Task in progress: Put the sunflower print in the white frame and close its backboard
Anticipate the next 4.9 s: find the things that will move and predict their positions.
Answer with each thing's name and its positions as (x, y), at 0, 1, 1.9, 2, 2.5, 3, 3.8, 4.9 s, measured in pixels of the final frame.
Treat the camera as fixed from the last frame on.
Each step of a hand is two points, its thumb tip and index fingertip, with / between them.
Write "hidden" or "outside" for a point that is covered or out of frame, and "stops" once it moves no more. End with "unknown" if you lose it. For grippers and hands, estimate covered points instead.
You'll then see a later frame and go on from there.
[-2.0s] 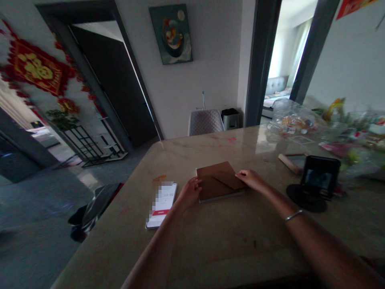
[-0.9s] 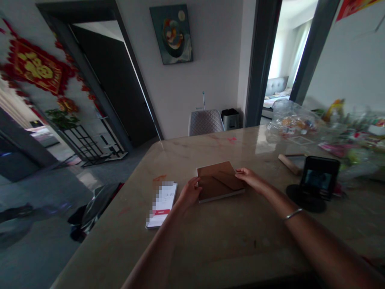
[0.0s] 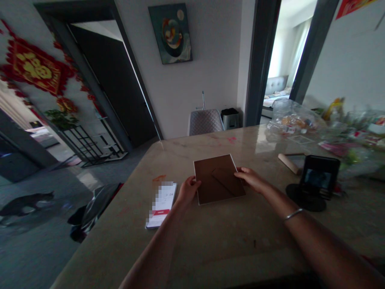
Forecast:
white picture frame: (218, 178) (218, 171) (216, 173) (216, 174) (226, 187) (227, 209) (231, 222) (224, 217)
brown backboard with stand: (218, 178) (218, 171) (216, 173) (216, 174) (226, 187) (227, 209) (231, 222) (224, 216)
left hand: (200, 181)/(198, 176) (203, 186)/(203, 184) (200, 182)/(196, 188) (201, 181)/(196, 188) (208, 185)/(208, 190) (204, 182)/(205, 184) (214, 190)/(212, 189) (206, 186)/(207, 189)
right hand: (234, 174)/(231, 171) (232, 179)/(230, 164) (229, 176)/(230, 166) (229, 176)/(230, 167) (237, 170)/(237, 172) (228, 177)/(229, 178) (221, 188)/(221, 190) (231, 178)/(232, 182)

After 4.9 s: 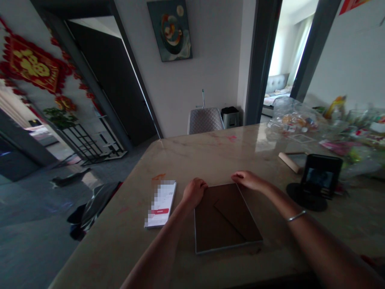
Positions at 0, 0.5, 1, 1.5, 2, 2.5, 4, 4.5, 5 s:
white picture frame: (224, 217) (220, 205) (224, 183) (220, 174) (211, 170) (220, 179) (221, 183) stops
brown backboard with stand: (224, 216) (220, 205) (224, 183) (220, 174) (211, 170) (220, 177) (221, 183) stops
left hand: (206, 185)/(207, 188) (197, 175)/(198, 175) (208, 186)/(206, 183) (207, 188)/(204, 181) (200, 181)/(197, 178) (206, 183)/(207, 181) (203, 179)/(195, 161) (198, 182)/(192, 163) (200, 182)/(195, 165)
right hand: (231, 178)/(232, 181) (229, 177)/(228, 183) (237, 166)/(233, 169) (233, 172)/(231, 172) (231, 175)/(231, 171) (227, 180)/(228, 170) (237, 169)/(236, 150) (244, 169)/(240, 150) (238, 171)/(235, 155)

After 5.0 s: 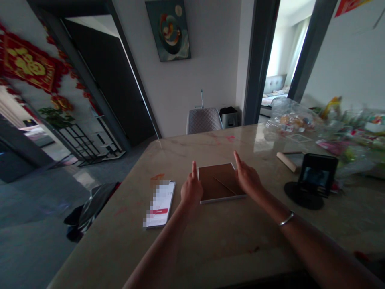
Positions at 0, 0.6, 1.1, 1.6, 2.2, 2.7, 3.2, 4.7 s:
white picture frame: (220, 183) (219, 182) (218, 163) (223, 175) (223, 183) (223, 183) (223, 183) (218, 180)
brown backboard with stand: (220, 182) (219, 182) (223, 165) hidden hidden hidden hidden (218, 179)
left hand: (200, 182)/(194, 165) (202, 184)/(201, 180) (199, 176)/(200, 172) (207, 180)/(205, 176) (206, 178)/(204, 185) (195, 168)/(199, 188) (196, 173)/(201, 188) (201, 178)/(205, 177)
right hand: (237, 170)/(234, 155) (224, 185)/(223, 175) (228, 170)/(224, 168) unknown

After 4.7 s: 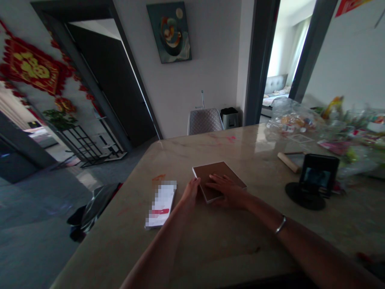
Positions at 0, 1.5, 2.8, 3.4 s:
white picture frame: (218, 181) (219, 178) (219, 186) (218, 188)
brown backboard with stand: (218, 180) (219, 177) (219, 186) (218, 188)
right hand: (214, 203)/(207, 184) (226, 178)/(224, 176) (224, 185)/(223, 182) (222, 189)/(219, 184)

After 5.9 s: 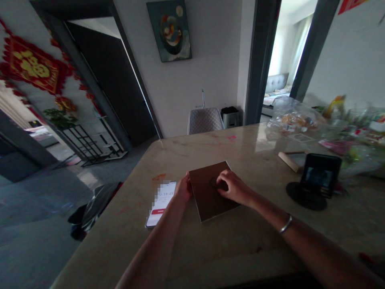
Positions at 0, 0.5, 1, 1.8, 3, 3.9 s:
white picture frame: (215, 189) (219, 185) (225, 180) (227, 176) (223, 179) (225, 183)
brown backboard with stand: (215, 189) (219, 185) (225, 180) (228, 174) (223, 177) (225, 180)
left hand: (191, 173)/(197, 175) (201, 174)/(207, 175) (213, 185)/(216, 181) (215, 189)/(214, 176) (208, 177)/(214, 176) (205, 179)/(202, 170)
right hand: (220, 190)/(218, 185) (224, 184)/(224, 180) (229, 177)/(231, 174) (232, 175)/(233, 172) (227, 178)/(228, 177) unknown

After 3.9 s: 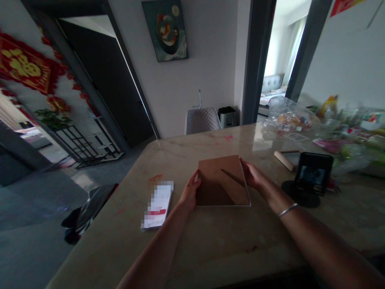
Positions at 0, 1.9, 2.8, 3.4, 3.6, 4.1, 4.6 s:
brown backboard with stand: (221, 181) (215, 171) (236, 158) (248, 159) stops
sunflower print: hidden (213, 190) (215, 182) stops
left hand: (201, 180)/(198, 170) (195, 176)/(200, 175) (200, 187)/(199, 178) (201, 187)/(200, 179) (200, 185)/(199, 178) stops

